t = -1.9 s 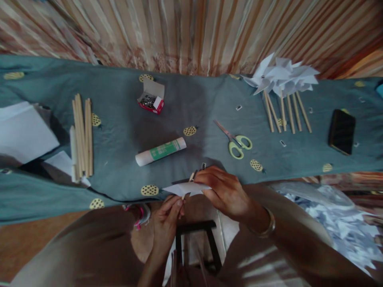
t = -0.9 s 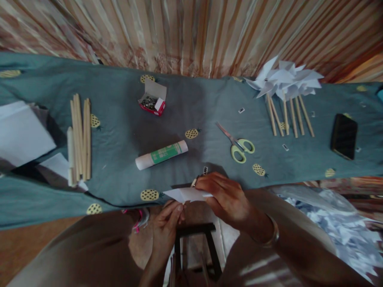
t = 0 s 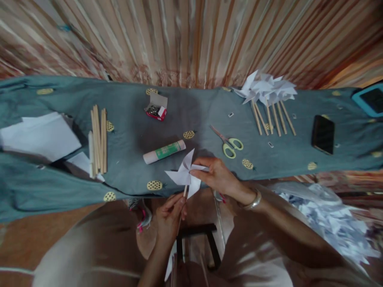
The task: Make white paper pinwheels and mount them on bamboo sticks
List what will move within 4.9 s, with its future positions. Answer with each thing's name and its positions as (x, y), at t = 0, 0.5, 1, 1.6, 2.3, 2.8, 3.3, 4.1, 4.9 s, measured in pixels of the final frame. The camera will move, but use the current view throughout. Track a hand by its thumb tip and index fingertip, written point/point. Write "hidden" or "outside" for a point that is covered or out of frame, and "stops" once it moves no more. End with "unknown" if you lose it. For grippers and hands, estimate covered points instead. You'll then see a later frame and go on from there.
white paper pinwheel on a bamboo stick: (188, 173) (187, 176) (187, 177) (188, 179) (188, 133) (186, 102) (182, 107) (211, 120) (204, 115)
left hand: (186, 197)/(188, 195) (195, 205)/(190, 199) (196, 207)/(191, 201) (198, 210)/(193, 202) (203, 189)/(193, 172) (192, 151)/(187, 145) (189, 160)/(184, 156) (207, 168)/(200, 163) (203, 165)/(194, 160)
right hand: (190, 172)/(190, 172) (189, 172)/(191, 170) (189, 173)/(191, 170) (188, 176)/(192, 170) (220, 155)/(203, 161) (178, 179)/(178, 179) (181, 178)/(182, 180) (226, 125)/(216, 128) (225, 124)/(223, 128)

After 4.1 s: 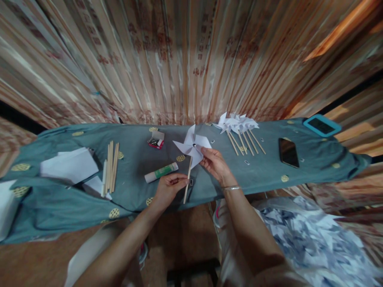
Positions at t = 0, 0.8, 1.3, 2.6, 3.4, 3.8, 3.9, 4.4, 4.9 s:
right hand: (201, 149)/(199, 152) (201, 149)/(203, 152) (194, 155)/(198, 158) (206, 148)/(207, 150) (198, 154)/(200, 157) (201, 152)/(201, 158) (201, 153)/(200, 157) (197, 155)/(198, 158) (204, 150)/(200, 155)

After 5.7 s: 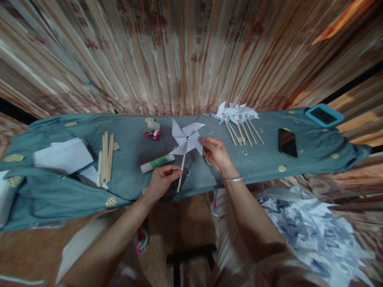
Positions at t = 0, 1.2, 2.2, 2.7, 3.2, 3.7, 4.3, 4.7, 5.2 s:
right hand: (199, 139)/(200, 143) (187, 149)/(187, 152) (203, 139)/(204, 145) (198, 143)/(200, 146) (190, 147)/(193, 150) (187, 150)/(187, 157) (208, 138)/(206, 144) (204, 140)/(205, 150) (201, 142)/(202, 150)

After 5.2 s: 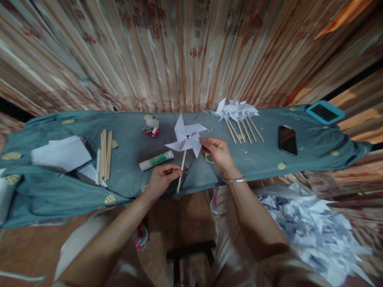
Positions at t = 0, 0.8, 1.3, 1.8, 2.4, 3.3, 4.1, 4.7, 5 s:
right hand: (201, 139)/(201, 147) (190, 145)/(189, 151) (208, 137)/(207, 145) (204, 138)/(204, 145) (201, 140)/(201, 145) (192, 144)/(192, 148) (184, 149)/(187, 150) (201, 139)/(201, 143) (196, 142)/(197, 145)

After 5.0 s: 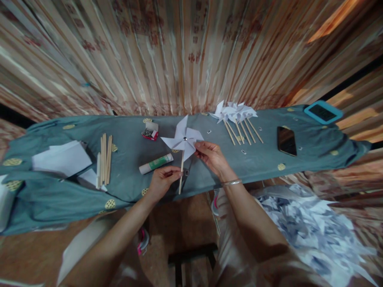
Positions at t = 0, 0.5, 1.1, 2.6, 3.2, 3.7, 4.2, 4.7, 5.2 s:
white paper pinwheel on a bamboo stick: (184, 140) (183, 139) (179, 133) (209, 109) (217, 112) (217, 114) (213, 116) stops
left hand: (186, 174)/(182, 172) (185, 173)/(182, 171) (183, 168)/(180, 166) (173, 162)/(174, 163) (178, 165)/(178, 167) (176, 165)/(177, 167) (174, 168)/(174, 169) (132, 235)/(151, 241) (88, 211)/(80, 222)
right hand: (195, 145)/(196, 148) (191, 147)/(192, 149) (178, 160)/(180, 159) (220, 144)/(218, 147) (224, 138)/(226, 140) (225, 138)/(228, 139) (214, 139)/(216, 141) (174, 152)/(175, 157) (181, 152)/(181, 155)

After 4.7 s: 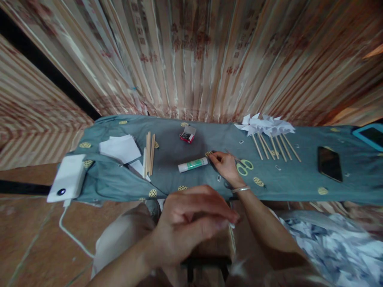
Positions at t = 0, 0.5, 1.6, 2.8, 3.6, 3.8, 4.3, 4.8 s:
square sheet of white paper: (124, 149) (124, 149) (122, 148) (125, 151) (118, 140) (184, 163) (222, 176) (233, 171)
left hand: (229, 216)/(235, 226) (177, 191)/(169, 199) (122, 158)/(125, 156) (134, 158)/(124, 149) (117, 143)/(121, 143) (178, 164)/(178, 168) (210, 169)/(208, 176) (218, 166)/(212, 169)
right hand: (209, 155)/(208, 160) (215, 155)/(213, 159) (214, 160)/(212, 162) (213, 160)/(211, 163) (214, 160)/(212, 164) (210, 164)/(206, 164) (222, 169)/(219, 170) (232, 164)/(233, 168)

